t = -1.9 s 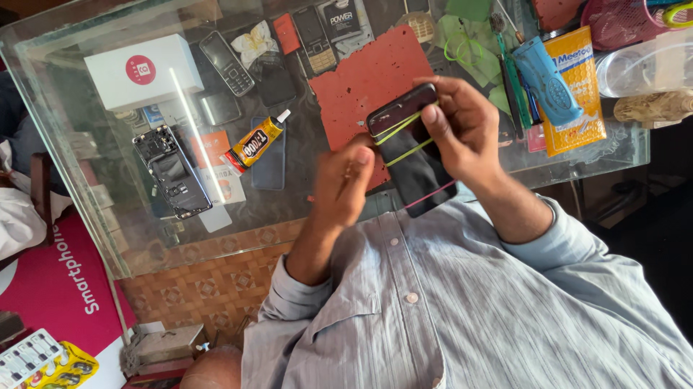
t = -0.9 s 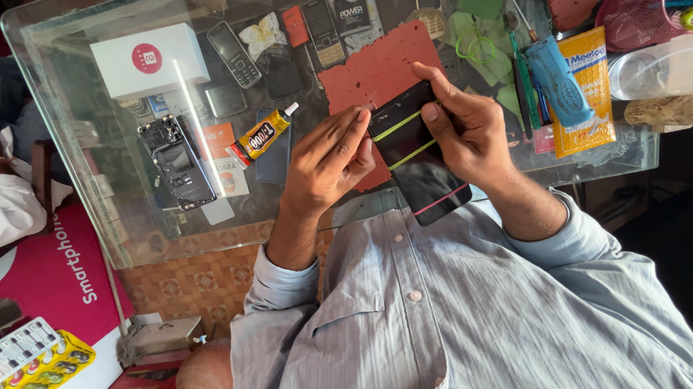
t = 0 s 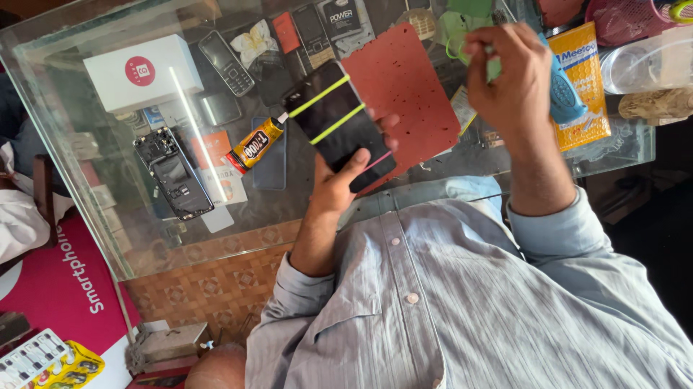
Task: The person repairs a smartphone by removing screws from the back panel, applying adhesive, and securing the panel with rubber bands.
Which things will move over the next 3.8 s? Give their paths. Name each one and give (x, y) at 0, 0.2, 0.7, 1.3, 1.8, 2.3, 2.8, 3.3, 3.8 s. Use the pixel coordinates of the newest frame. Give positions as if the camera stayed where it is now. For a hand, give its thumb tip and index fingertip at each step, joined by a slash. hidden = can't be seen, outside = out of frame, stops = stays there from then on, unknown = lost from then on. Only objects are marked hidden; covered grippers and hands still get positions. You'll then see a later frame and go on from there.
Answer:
black smartphone with bands around it: (339, 126) (333, 131) (366, 136) (319, 142) (383, 194) (393, 198) (347, 175) (405, 183) (408, 173)
green rubber band: hidden hidden (412, 122) (463, 120) (441, 170) (452, 162) (430, 157) (465, 150) (417, 146)
left hand: (366, 153)/(368, 113) (340, 162)/(365, 111) (384, 183)/(403, 131) (334, 173)/(359, 148) (390, 192)/(400, 146) (390, 197)/(404, 144) (374, 188)/(388, 142) (340, 126)/(353, 122) (430, 179)/(397, 172)
right hand: (481, 55)/(476, 45) (473, 67)/(475, 61) (432, 125)/(429, 132) (573, 115)/(545, 112) (416, 195)/(426, 162) (436, 174)/(435, 164) (406, 200)/(415, 141) (442, 176)/(449, 157) (419, 178)/(409, 147)

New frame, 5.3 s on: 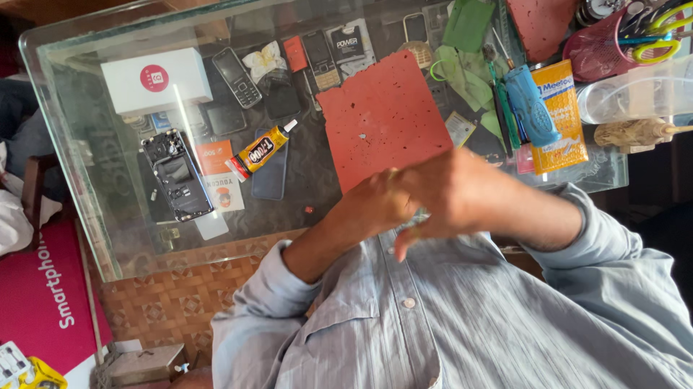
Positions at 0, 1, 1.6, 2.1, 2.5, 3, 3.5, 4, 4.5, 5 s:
black smartphone with bands around it: hidden (380, 157) (380, 158) (380, 158) (387, 153) (386, 152) (403, 156) (431, 183) (412, 200) (401, 161)
green rubber band: hidden (475, 125) (404, 201) (442, 151) (445, 150) (446, 151) (467, 148) (492, 163) (418, 199) (401, 156)
left hand: (428, 188)/(405, 193) (357, 163)/(406, 153) (429, 190)/(419, 181) (333, 147)/(405, 151) (345, 157)/(413, 151) (344, 142)/(414, 152) (378, 169)/(381, 195) (415, 187)/(417, 204) (388, 185)/(414, 212) (356, 135)/(418, 151)
right hand: (407, 258)/(389, 190) (524, 86)/(546, 52) (422, 214)/(404, 195) (550, 144)/(537, 175) (574, 140)/(556, 170) (579, 153)/(540, 177) (474, 132)/(522, 65) (491, 219)/(471, 112) (449, 198)/(432, 157) (431, 173)/(444, 163)

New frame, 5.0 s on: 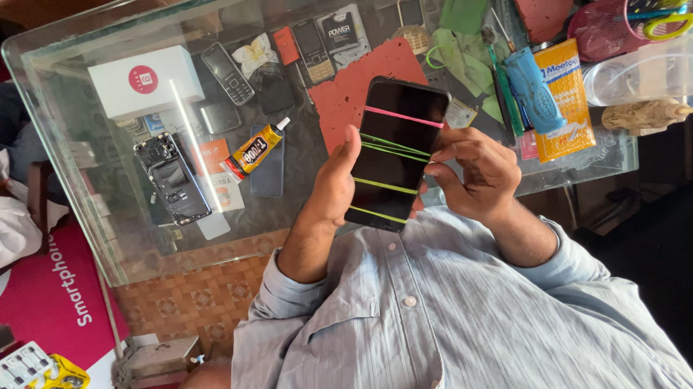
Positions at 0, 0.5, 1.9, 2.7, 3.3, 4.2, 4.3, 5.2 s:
black smartphone with bands around it: (395, 153) (402, 152) (424, 185) (389, 128) stops
green rubber band: (395, 148) (401, 151) (408, 178) (389, 131) stops
left hand: (348, 128)/(414, 141) (362, 145)/(416, 149) (400, 202)/(403, 153) (362, 135)/(362, 99) (357, 129)/(372, 105) (359, 130)/(374, 104) (363, 132)/(372, 105) (361, 121)/(370, 101)
right hand: (427, 164)/(440, 154) (439, 152)/(451, 145) (470, 171)/(470, 168) (409, 120)/(424, 101) (429, 125)/(424, 95) (433, 115)/(429, 90) (435, 125)/(430, 93) (426, 113)/(426, 85)

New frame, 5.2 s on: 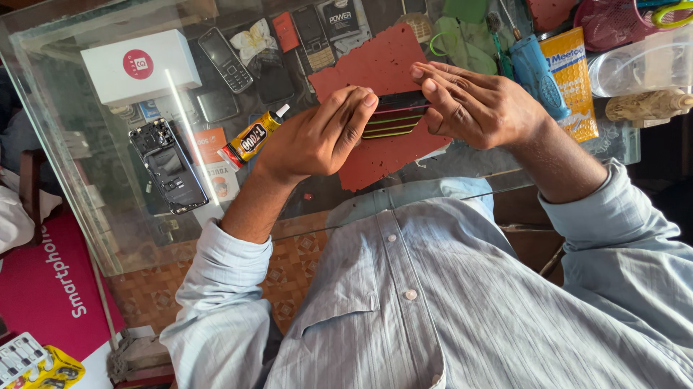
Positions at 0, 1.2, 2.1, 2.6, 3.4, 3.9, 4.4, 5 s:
black smartphone with bands around it: (392, 116) (393, 104) (417, 131) (376, 130) (367, 132) (364, 118) (368, 115) (379, 111)
green rubber band: (392, 120) (393, 105) (435, 124) (400, 149) (380, 159) (372, 142) (375, 138) (389, 136)
left hand: (361, 110)/(371, 89) (376, 130)/(359, 72) (386, 148)/(381, 127) (345, 101)/(335, 88) (350, 90)/(338, 88) (327, 83)/(330, 71) (342, 94)/(326, 72) (356, 105)/(340, 78)
right hand: (428, 102)/(429, 72) (430, 141)/(437, 64) (425, 138)/(436, 119) (411, 150)/(401, 127) (418, 139)/(415, 121) (444, 63)/(453, 61) (469, 45)/(480, 38) (414, 127)/(413, 112)

